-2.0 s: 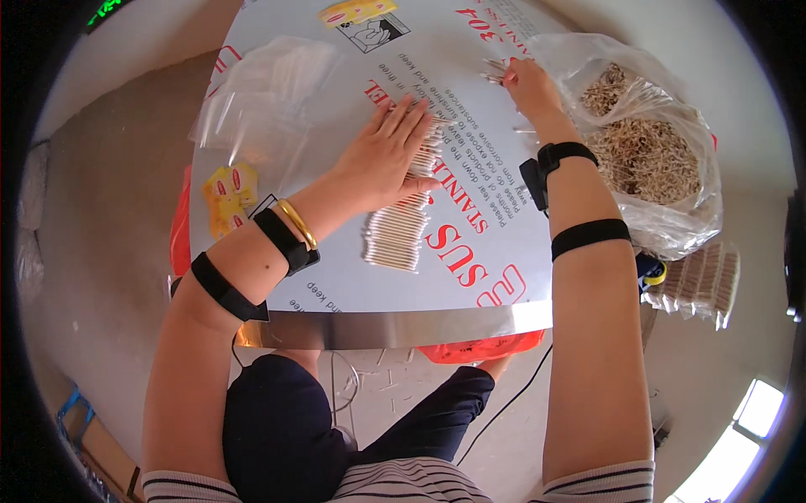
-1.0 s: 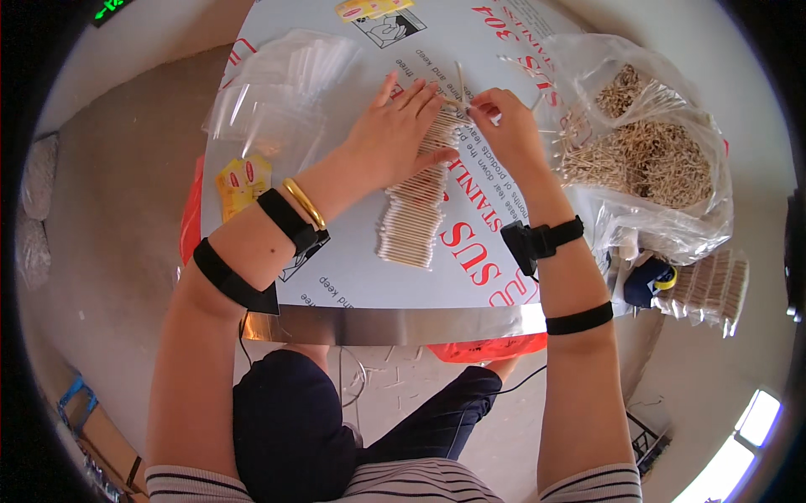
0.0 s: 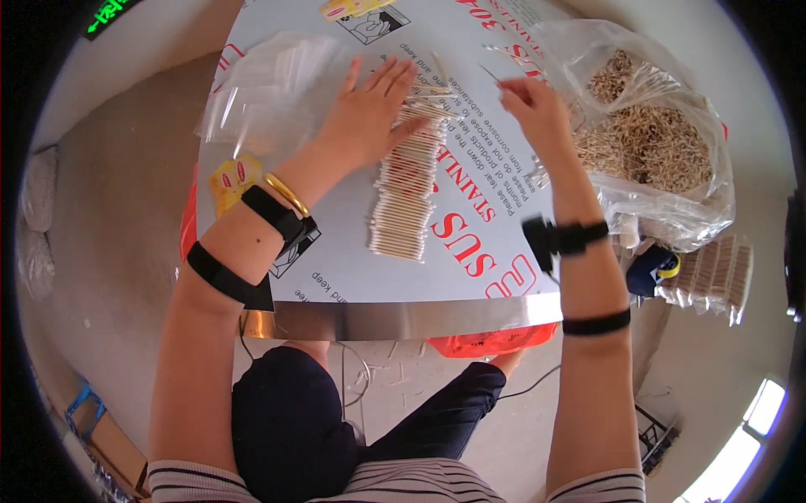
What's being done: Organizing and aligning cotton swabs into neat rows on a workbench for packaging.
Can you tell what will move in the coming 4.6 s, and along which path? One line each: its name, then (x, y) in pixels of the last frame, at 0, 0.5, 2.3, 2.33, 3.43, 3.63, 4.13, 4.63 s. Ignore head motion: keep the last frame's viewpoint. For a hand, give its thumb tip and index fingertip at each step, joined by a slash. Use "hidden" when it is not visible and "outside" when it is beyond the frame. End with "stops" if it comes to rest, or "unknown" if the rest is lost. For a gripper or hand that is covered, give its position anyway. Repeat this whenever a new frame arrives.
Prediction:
cotton swab: (491, 74) (481, 63) (515, 282) (518, 283) hidden hidden hidden hidden
left hand: (427, 124)/(412, 70) (405, 103)/(401, 68) (506, 290)/(498, 288) (506, 291)/(498, 289) (432, 187)/(431, 119) (433, 190)/(434, 121) (443, 156)/(433, 88) (425, 139)/(418, 86)
right hand: (502, 97)/(503, 88) (475, 68)/(483, 72) (514, 287)/(507, 280) (516, 287)/(508, 281) (455, 361)/(455, 348) (457, 353)/(453, 342) (473, 310)/(462, 306) (457, 118)/(454, 104)

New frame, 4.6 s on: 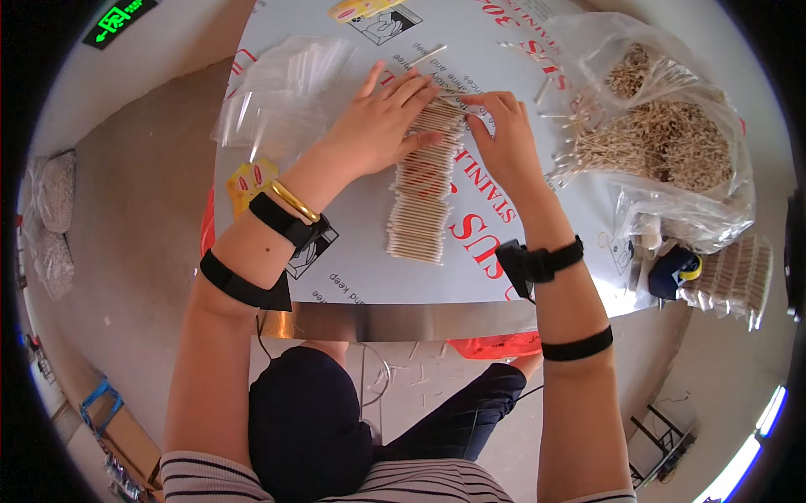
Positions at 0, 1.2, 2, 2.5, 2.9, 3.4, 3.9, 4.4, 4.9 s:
cotton swab: (427, 55) (446, 71) hidden hidden hidden hidden hidden hidden hidden
left hand: (439, 139)/(431, 85) (413, 75)/(442, 64) (445, 80)/(428, 54) (394, 86)/(389, 61) (450, 177)/(442, 110) (445, 153)/(424, 78) (442, 195)/(411, 119) (439, 250)/(420, 170) (409, 198)/(382, 131)
right hand: (470, 117)/(467, 103) (503, 115)/(489, 106) (472, 77)/(460, 61) (501, 112)/(494, 86) (475, 170)/(500, 137) (460, 90)/(481, 58) (432, 112)/(440, 80) (434, 115)/(444, 83) (503, 215)/(524, 182)

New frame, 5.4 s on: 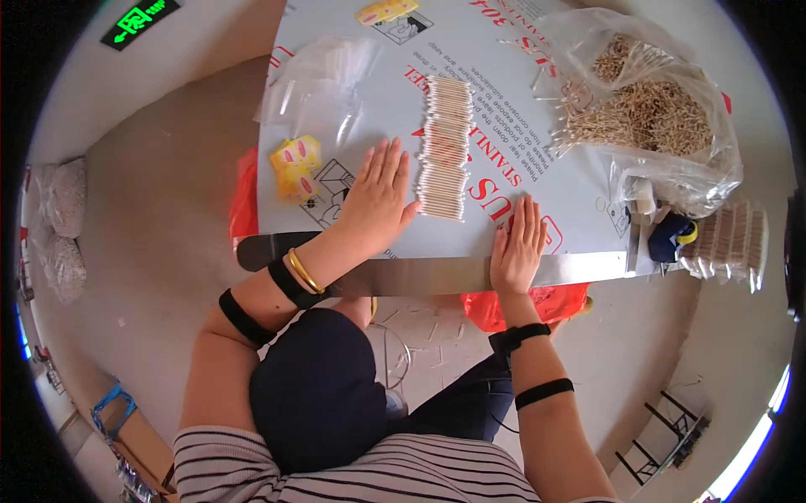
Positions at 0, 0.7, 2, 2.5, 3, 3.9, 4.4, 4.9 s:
row of cotton swabs: (445, 147) (445, 147) (445, 147) hidden hidden (463, 180) (463, 170) (461, 169)
left hand: (413, 196)/(407, 153) (260, 317)/(265, 313) (394, 7)/(436, 4) (445, 17)/(480, 21) (456, 11)/(490, 20) outside/(471, 2) outside outside
right hand: (505, 228)/(525, 200) (482, 240)/(490, 220) (448, 239)/(445, 210) (449, 242)/(444, 215) (449, 234)/(450, 213) (449, 222)/(451, 206) (451, 213)/(445, 197) (450, 209)/(445, 195)

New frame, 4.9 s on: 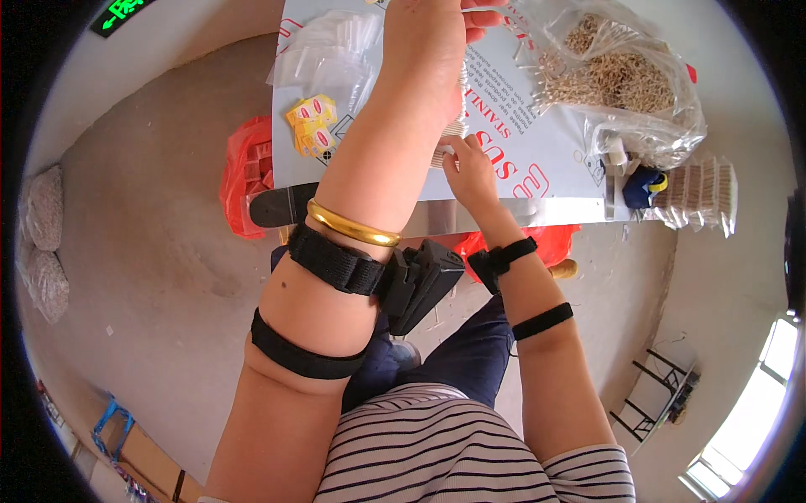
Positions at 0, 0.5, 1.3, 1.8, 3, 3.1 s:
cotton swab: hidden hidden (470, 114) (565, 111) hidden hidden
left hand: outside outside (498, 4)/(490, 2) (578, 97)/(568, 101) (551, 34)/(535, 40) (550, 32)/(534, 39)
right hand: (448, 157)/(443, 146) (449, 149)/(445, 140) (467, 123)/(470, 120) (568, 121)/(555, 118) (519, 229)/(522, 225) (509, 219)/(511, 213)

